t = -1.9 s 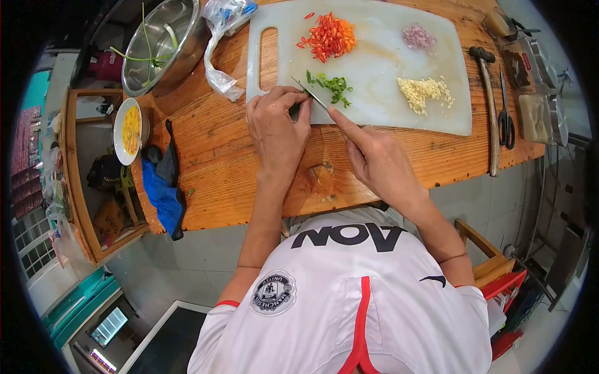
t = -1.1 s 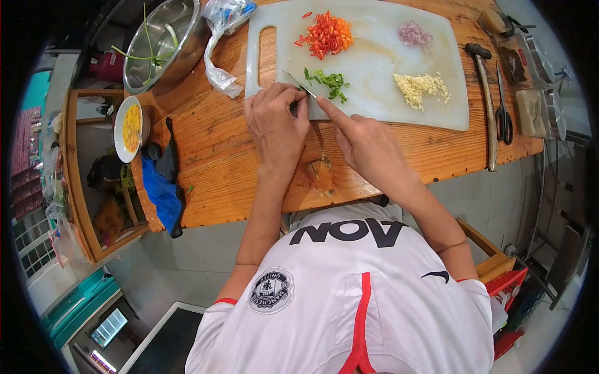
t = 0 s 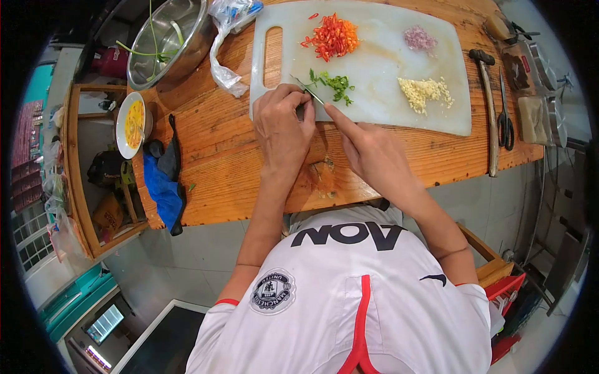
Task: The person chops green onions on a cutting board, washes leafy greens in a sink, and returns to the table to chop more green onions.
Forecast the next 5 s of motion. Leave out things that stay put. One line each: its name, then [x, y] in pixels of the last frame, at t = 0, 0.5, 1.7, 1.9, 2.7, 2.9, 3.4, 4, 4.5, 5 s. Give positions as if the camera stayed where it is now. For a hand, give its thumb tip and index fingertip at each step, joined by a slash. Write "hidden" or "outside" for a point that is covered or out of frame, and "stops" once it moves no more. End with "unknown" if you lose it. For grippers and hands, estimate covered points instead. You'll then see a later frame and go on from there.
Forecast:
black-handled kitchen knife: [326, 106] [326, 107] [337, 115] [330, 111] [337, 110] [335, 115] [348, 117] [348, 120] [331, 113] [327, 111]
right hand: [346, 138]/[333, 105] [346, 140]/[333, 108] [357, 138]/[344, 108] [350, 141]/[336, 110] [358, 142]/[343, 110] [356, 147]/[342, 114] [369, 147]/[353, 114] [369, 147]/[354, 117] [352, 142]/[338, 112] [351, 140]/[335, 111]

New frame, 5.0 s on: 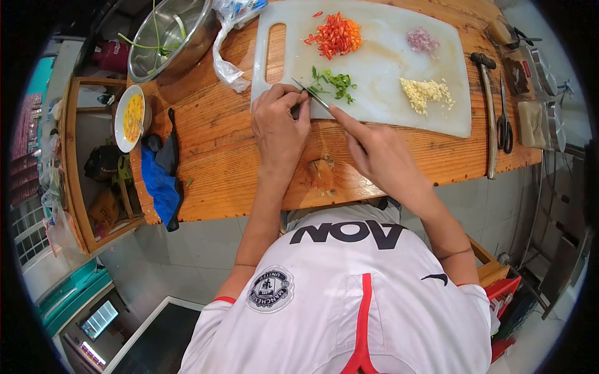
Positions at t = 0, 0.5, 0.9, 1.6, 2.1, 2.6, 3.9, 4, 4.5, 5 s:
black-handled kitchen knife: [329, 108] [336, 114] [341, 118] [349, 118] [326, 108] [321, 112] [383, 126] [380, 122] [384, 105] [411, 115]
bunch of green onion leaves: [295, 109] [293, 109] [292, 110] [294, 109] [292, 109] hidden [307, 103] [313, 107] [315, 112] [317, 118]
left hand: [306, 100]/[303, 94] [305, 100]/[301, 95] [304, 100]/[300, 95] [305, 102]/[301, 97] [304, 101]/[299, 98] [301, 107]/[299, 103] [306, 110]/[316, 73] [311, 114]/[323, 73] [315, 132]/[376, 93] [306, 125]/[358, 88]
right hand: [352, 138]/[337, 109] [360, 142]/[345, 111] [364, 147]/[349, 118] [372, 147]/[357, 118] [350, 140]/[335, 108] [343, 134]/[326, 106] [406, 142]/[403, 126] [403, 137]/[401, 122] [402, 121]/[408, 102] [432, 137]/[444, 120]

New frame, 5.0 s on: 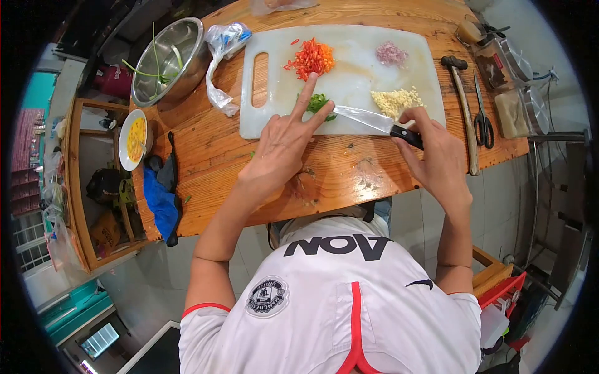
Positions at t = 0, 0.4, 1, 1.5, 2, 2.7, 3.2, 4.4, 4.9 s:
black-handled kitchen knife: [377, 122] [377, 137] [353, 123] [361, 126] [364, 120] [327, 139] [319, 135] stops
bunch of green onion leaves: [295, 134] [296, 138] [278, 140] [289, 149] [286, 147] [278, 115] [277, 120] [285, 121] [287, 121]
left hand: [288, 142]/[330, 104] [290, 145]/[316, 93] [290, 146]/[308, 90] [292, 158]/[317, 99] [279, 158]/[309, 102] [284, 121]/[282, 112] [285, 121]/[283, 114] [295, 115]/[292, 111] [296, 116]/[292, 113]
right hand: [399, 138]/[407, 121] [402, 147]/[403, 137] [377, 132]/[378, 123] [387, 129]/[388, 125] [390, 121]/[391, 117] [350, 162]/[337, 130] [340, 166]/[326, 134] [344, 162]/[330, 128] [342, 168]/[326, 131]

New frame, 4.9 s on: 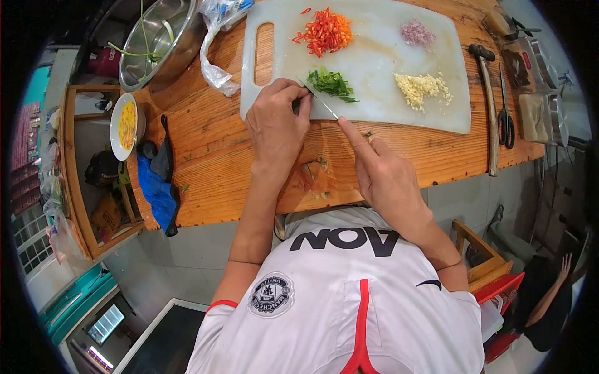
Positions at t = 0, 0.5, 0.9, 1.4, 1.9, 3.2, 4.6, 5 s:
black-handled kitchen knife: [337, 118] [355, 123] [338, 117] [355, 128] [343, 117] [341, 121] [349, 130] [325, 113]
right hand: [358, 160]/[344, 118] [376, 159]/[364, 122] [365, 151]/[347, 114] [377, 166]/[365, 127] [365, 154]/[352, 115] [363, 156]/[350, 120] [372, 165]/[359, 127] [351, 147]/[332, 112]

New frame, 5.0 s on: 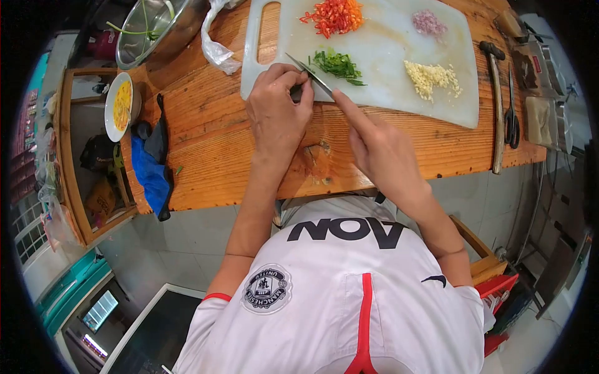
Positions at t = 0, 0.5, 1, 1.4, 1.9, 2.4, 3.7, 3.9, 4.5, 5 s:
black-handled kitchen knife: [331, 94] [341, 104] [336, 101] [334, 99] [357, 99] [352, 97] [338, 96] [344, 98] [334, 91] [344, 101]
right hand: [357, 132]/[339, 94] [364, 144]/[351, 101] [358, 143]/[343, 98] [356, 137]/[339, 97] [381, 130]/[367, 96] [373, 132]/[360, 91] [360, 134]/[343, 93] [367, 136]/[352, 94] [357, 129]/[342, 88] [368, 140]/[352, 98]

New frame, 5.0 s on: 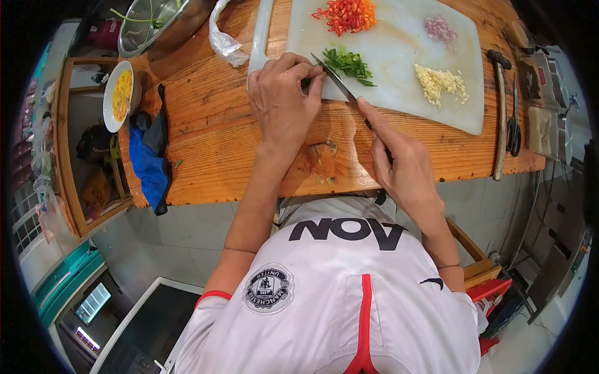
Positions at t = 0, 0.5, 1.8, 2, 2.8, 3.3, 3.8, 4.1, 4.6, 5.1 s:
black-handled kitchen knife: [355, 101] [366, 106] [346, 97] [369, 116] [370, 114] [342, 92] [344, 93] [373, 108] [394, 102] [441, 123]
bunch of green onion leaves: [306, 82] [308, 83] [302, 84] [306, 83] [304, 85] [304, 84] [300, 85] [296, 84] [286, 89] hidden
left hand: [320, 76]/[316, 73] [320, 77]/[315, 77] [317, 77]/[312, 75] [318, 77]/[313, 76] [317, 77]/[312, 75] [316, 78]/[311, 75] [313, 82]/[308, 82] [308, 71]/[307, 61] [333, 101]/[381, 78] [320, 81]/[350, 53]
right hand: [376, 142]/[364, 99] [385, 145]/[375, 103] [367, 138]/[355, 97] [392, 155]/[383, 114] [393, 155]/[383, 113] [362, 134]/[350, 91] [366, 132]/[353, 93] [391, 140]/[393, 100] [407, 134]/[421, 95] [455, 157]/[463, 142]

